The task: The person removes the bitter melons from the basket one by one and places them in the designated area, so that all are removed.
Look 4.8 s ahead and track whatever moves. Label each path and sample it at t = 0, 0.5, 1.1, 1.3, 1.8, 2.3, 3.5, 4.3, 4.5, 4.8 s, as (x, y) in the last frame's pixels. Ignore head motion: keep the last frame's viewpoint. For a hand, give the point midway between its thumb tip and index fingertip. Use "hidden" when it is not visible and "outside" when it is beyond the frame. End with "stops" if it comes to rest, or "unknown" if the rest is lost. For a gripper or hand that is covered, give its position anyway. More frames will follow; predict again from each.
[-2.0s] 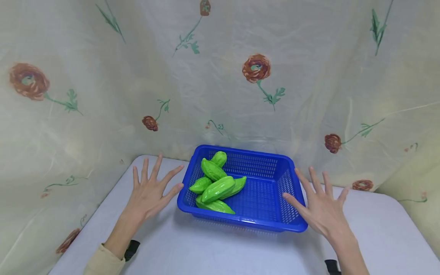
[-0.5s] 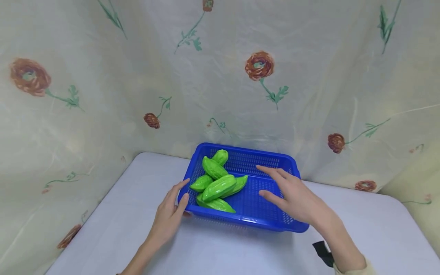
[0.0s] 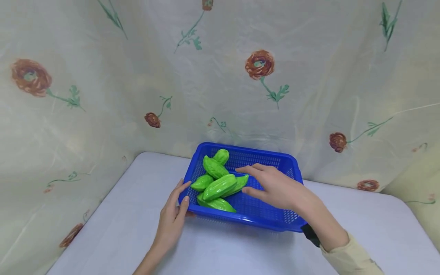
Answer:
green bitter melon: (220, 186) (220, 186) (220, 186) (219, 187) (219, 187) (219, 188) (232, 186) (281, 164) (293, 161) (303, 163)
left hand: (196, 185) (197, 187) (200, 189) (201, 191) (203, 191) stops
right hand: (243, 178) (233, 178) (227, 179) (227, 179) (227, 182) (226, 183) (240, 180) (286, 160) (297, 157) (308, 161)

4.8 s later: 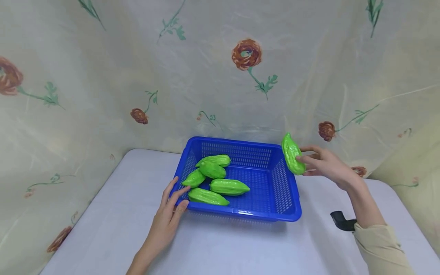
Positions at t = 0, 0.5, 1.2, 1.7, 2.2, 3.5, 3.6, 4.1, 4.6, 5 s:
green bitter melon: (293, 154) (300, 161) (299, 174) (299, 180) stops
right hand: (298, 152) (304, 159) (304, 172) (303, 175) (306, 176) (269, 153) (263, 153) (241, 153) (232, 161) (230, 169)

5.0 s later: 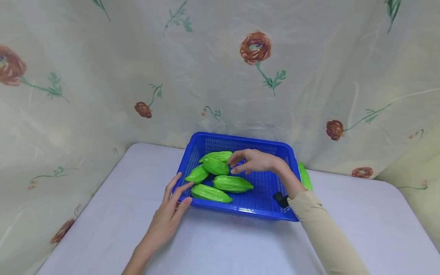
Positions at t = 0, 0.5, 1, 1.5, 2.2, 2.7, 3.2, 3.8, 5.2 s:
green bitter melon: (232, 184) (232, 184) (233, 183) (235, 185) (244, 177) (263, 173) (281, 162) (295, 162) (321, 177)
right hand: (234, 166) (233, 175) (231, 177) (233, 178) (242, 169) (261, 162) (280, 152) (297, 151) (325, 168)

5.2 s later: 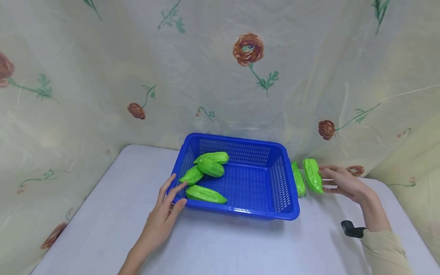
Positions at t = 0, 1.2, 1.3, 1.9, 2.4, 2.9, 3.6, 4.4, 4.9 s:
right hand: (318, 167) (316, 173) (315, 173) (318, 164) (287, 153) (247, 158) (224, 161) (216, 179) (213, 184)

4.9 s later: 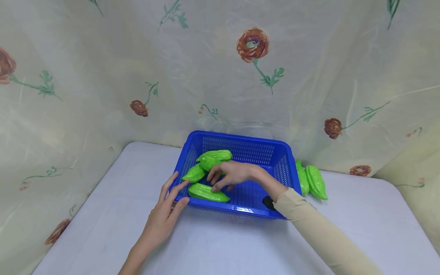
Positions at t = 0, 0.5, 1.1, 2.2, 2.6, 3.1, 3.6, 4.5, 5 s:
green bitter melon: (208, 193) (208, 193) (209, 194) (220, 193) (232, 182) (257, 167) (272, 162) (310, 162) (328, 170)
right hand: (216, 183) (214, 185) (214, 187) (224, 184) (235, 174) (262, 159) (278, 155) (318, 156) (334, 164)

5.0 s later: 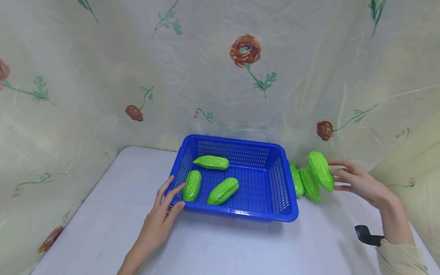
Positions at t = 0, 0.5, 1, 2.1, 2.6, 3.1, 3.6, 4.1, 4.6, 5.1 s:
green bitter melon: (321, 171) (327, 183) (325, 188) stops
right hand: (327, 166) (333, 176) (331, 180) (305, 150) (264, 149) (232, 154) (227, 160) (225, 168) (225, 175) (224, 181)

